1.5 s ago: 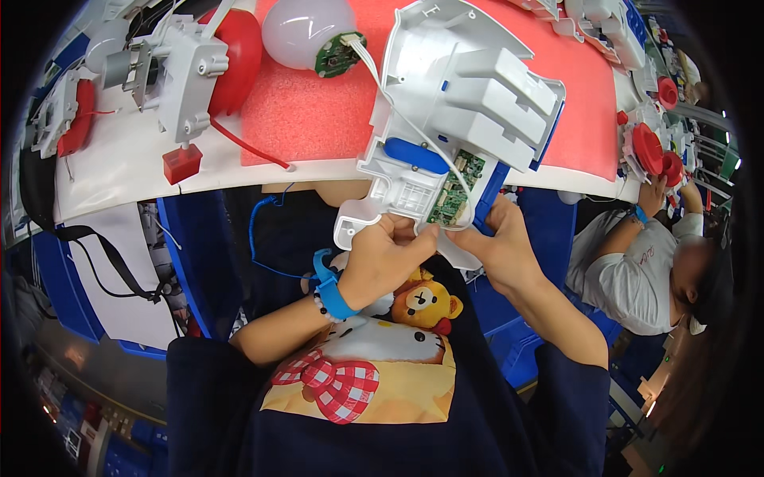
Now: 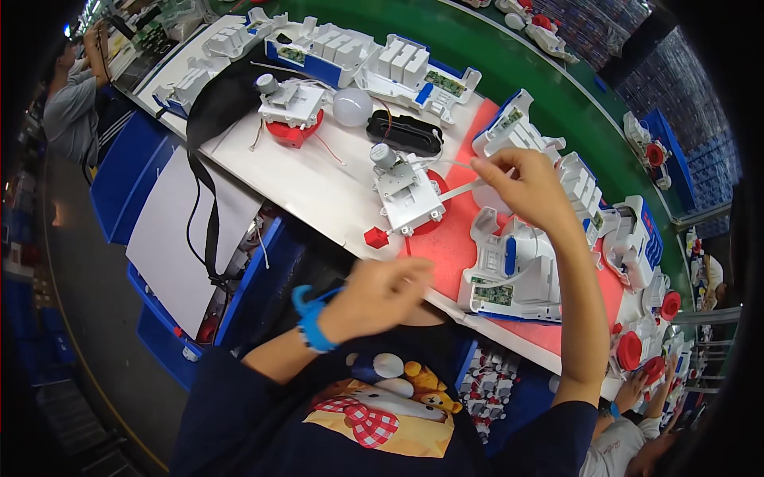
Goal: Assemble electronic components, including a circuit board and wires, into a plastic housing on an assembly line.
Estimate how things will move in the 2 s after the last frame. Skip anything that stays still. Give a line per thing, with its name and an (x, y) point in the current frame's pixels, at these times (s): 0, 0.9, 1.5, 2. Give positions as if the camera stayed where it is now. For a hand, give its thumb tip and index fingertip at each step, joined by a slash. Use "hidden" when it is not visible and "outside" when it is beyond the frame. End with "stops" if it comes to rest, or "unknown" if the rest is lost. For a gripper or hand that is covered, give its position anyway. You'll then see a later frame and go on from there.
white motor assembly with red wheel and wires: (409, 194) (395, 221) (530, 112) hidden
left hand: (422, 273)/(424, 258) (276, 183)/(391, 191) (558, 184)/(529, 92) (563, 96)/(540, 58)
right hand: (478, 162)/(492, 173) (358, 323)/(342, 305) (468, 299)/(445, 296) (512, 309)/(473, 319)

